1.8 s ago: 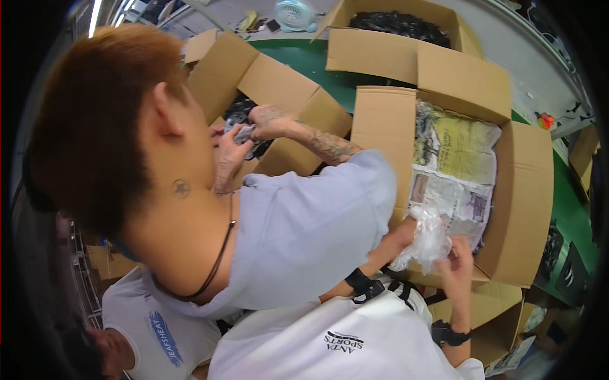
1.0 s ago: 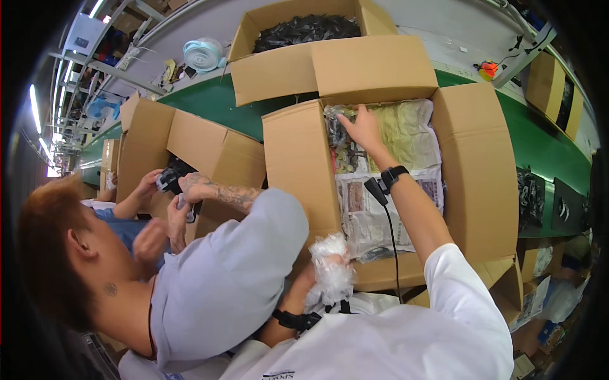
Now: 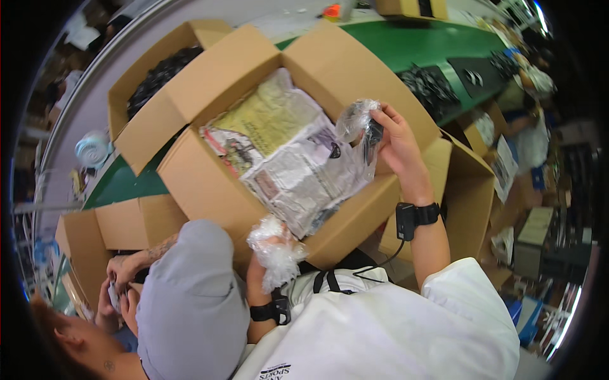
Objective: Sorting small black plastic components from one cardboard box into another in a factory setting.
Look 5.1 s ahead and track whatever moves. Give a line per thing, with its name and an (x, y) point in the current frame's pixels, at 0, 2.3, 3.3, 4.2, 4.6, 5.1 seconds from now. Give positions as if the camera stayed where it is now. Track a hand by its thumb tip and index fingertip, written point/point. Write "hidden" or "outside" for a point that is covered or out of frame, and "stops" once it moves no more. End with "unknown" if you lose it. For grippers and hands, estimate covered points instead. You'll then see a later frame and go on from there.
large wad of empty clear plastic bags: (276, 250) (331, 289) (278, 269) (273, 273) (296, 269) (324, 315)
small clear bag of black parts: (362, 125) (323, 265) hidden hidden hidden hidden
small clear bag of black parts: (322, 218) (322, 218) (322, 218) (363, 194) (453, 233) (455, 226)
left hand: (272, 240)/(279, 231) (334, 280)/(332, 270) (284, 258)/(280, 249) (276, 264)/(272, 255) (298, 263)/(293, 254) (318, 317)/(322, 308)
right hand: (375, 112)/(372, 107) (350, 255)/(341, 254) (460, 218)/(465, 216) (377, 197)/(377, 188) (462, 227)/(463, 228) (460, 221)/(464, 223)

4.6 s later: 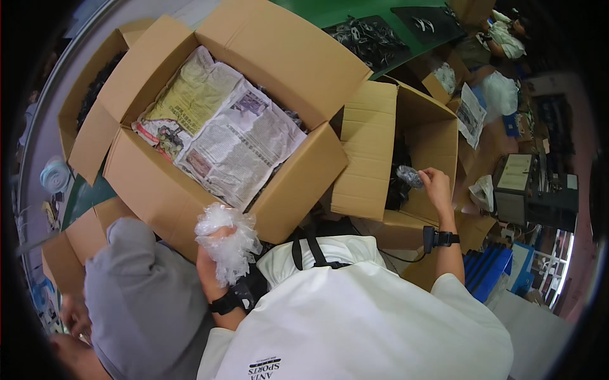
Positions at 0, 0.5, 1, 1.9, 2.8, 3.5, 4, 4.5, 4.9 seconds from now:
large wad of empty clear plastic bags: (228, 241) (274, 287) (263, 291) (269, 323) (237, 320) (228, 307) (234, 305) (227, 306) (232, 303)
small clear bag of black parts: (409, 177) (415, 171) (427, 180) hidden hidden hidden hidden hidden hidden
left hand: (227, 235)/(223, 226) (268, 290)/(270, 280) (251, 302)/(252, 292) (260, 321)/(257, 304) (226, 323)/(224, 317) (221, 310)/(221, 308) (235, 316)/(232, 314) (233, 319)/(232, 317) (234, 315)/(233, 311)
right hand: (420, 169)/(423, 171) (420, 165)/(426, 167) (435, 161)/(441, 158) (259, 319)/(245, 319) (221, 299)/(224, 300) (242, 270)/(244, 273) (273, 266)/(266, 270) (275, 268)/(266, 273) (259, 251)/(259, 250)

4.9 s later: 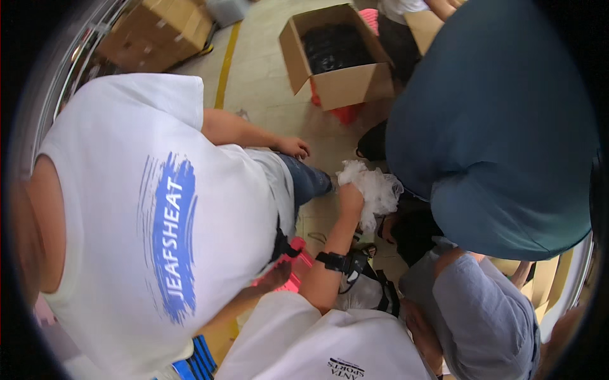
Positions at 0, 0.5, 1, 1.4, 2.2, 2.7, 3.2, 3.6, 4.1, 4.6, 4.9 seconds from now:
large wad of empty clear plastic bags: (372, 190) (368, 209) (385, 139) (443, 111) (459, 139) hidden hidden hidden hidden hidden hidden
newspaper sheet: (475, 351) (475, 351) (475, 351) (475, 351) (475, 351) (475, 351) (475, 351) (475, 351) (475, 351) (475, 351) (485, 344)
left hand: (358, 176)/(360, 175) (368, 197)/(363, 192) (347, 155)/(348, 154) (442, 105)/(439, 92) (459, 127)/(465, 126) (447, 139)/(451, 136) (408, 107)/(409, 109) (442, 198)/(440, 199) (374, 235)/(370, 233) (428, 334)/(427, 325) (453, 358)/(452, 354)
right hand: (404, 320)/(400, 308) (427, 274)/(424, 266) (423, 243)/(421, 241) (444, 226)/(443, 228) (454, 230)/(454, 236) (461, 223)/(461, 231) (444, 279)/(437, 286) (392, 322)/(378, 321) (378, 379)/(374, 374) outside (459, 366)/(460, 363)

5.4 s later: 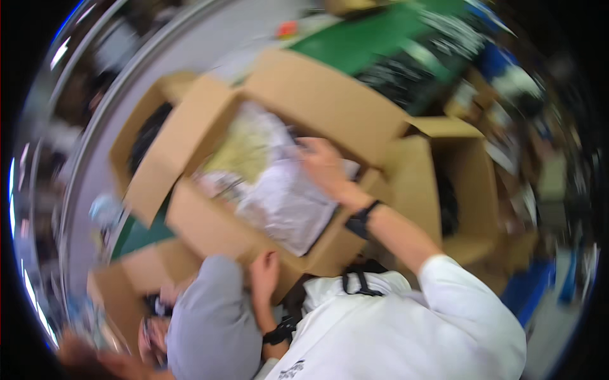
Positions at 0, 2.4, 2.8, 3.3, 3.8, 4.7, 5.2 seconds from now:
newspaper sheet: (271, 177) (387, 324) (413, 302) hidden hidden hidden hidden
bunch of clear parts bags: hidden hidden hidden (333, 182) (312, 169) (367, 156) (455, 197)
left hand: (273, 255)/(274, 255) (403, 221)/(400, 217) (346, 233)/(345, 232) (320, 246)/(320, 242) (344, 281)/(355, 254) (356, 172)/(339, 152) (443, 194)/(443, 189)
right hand: (298, 157)/(299, 148) (372, 341)/(368, 342) (408, 317)/(404, 316) (420, 233)/(416, 238) (320, 180)/(320, 160) (369, 174)/(369, 148) (460, 210)/(461, 203)

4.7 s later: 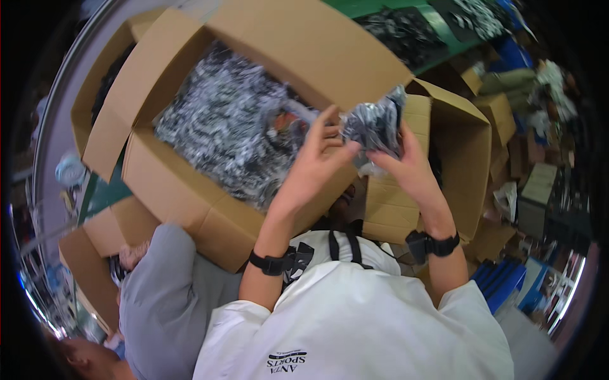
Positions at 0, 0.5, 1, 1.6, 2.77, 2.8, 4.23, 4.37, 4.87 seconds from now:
bunch of clear parts bags: (374, 128) (462, 198) (444, 204) (449, 216) (444, 202) (444, 202) (446, 203) (448, 205) (444, 213)
left hand: (353, 146)/(333, 112) (449, 190)/(449, 183) (438, 189)/(438, 193) (432, 192)/(428, 192) (436, 199)/(430, 191) (433, 198)/(427, 191) (424, 201)/(427, 189) (425, 199)/(430, 190) (432, 199)/(434, 203)
right hand: (371, 153)/(376, 115) (463, 214)/(465, 205) (454, 216)/(449, 212) (460, 225)/(455, 216) (458, 214)/(460, 202) (458, 213)/(462, 201) (448, 225)/(448, 223) (451, 225)/(451, 224) (457, 225)/(454, 223)

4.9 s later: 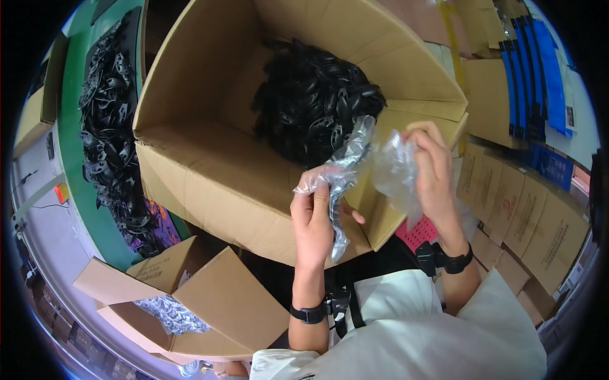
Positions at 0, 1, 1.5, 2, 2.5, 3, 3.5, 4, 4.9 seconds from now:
bunch of clear parts bags: (366, 171) (365, 172) (396, 175) (389, 176) (371, 192) (397, 178) (419, 258) (246, 333) (213, 331)
small clear bag of black parts: hidden hidden hidden hidden hidden hidden hidden (181, 323) (175, 274)
left hand: (323, 181)/(336, 172) (344, 208)/(350, 164) (325, 194)/(327, 178) (341, 195)/(352, 183) (356, 203)/(341, 162) (342, 197)/(331, 160) (253, 286)/(273, 254) (216, 319)/(230, 299) (193, 325)/(204, 330)
right hand: (418, 141)/(410, 142) (366, 171)/(363, 172) (404, 149)/(403, 156) (413, 151)/(407, 145) (375, 177)/(367, 169) (414, 149)/(397, 143) (481, 213)/(461, 229) (223, 337)/(212, 325) (187, 275)/(181, 263)

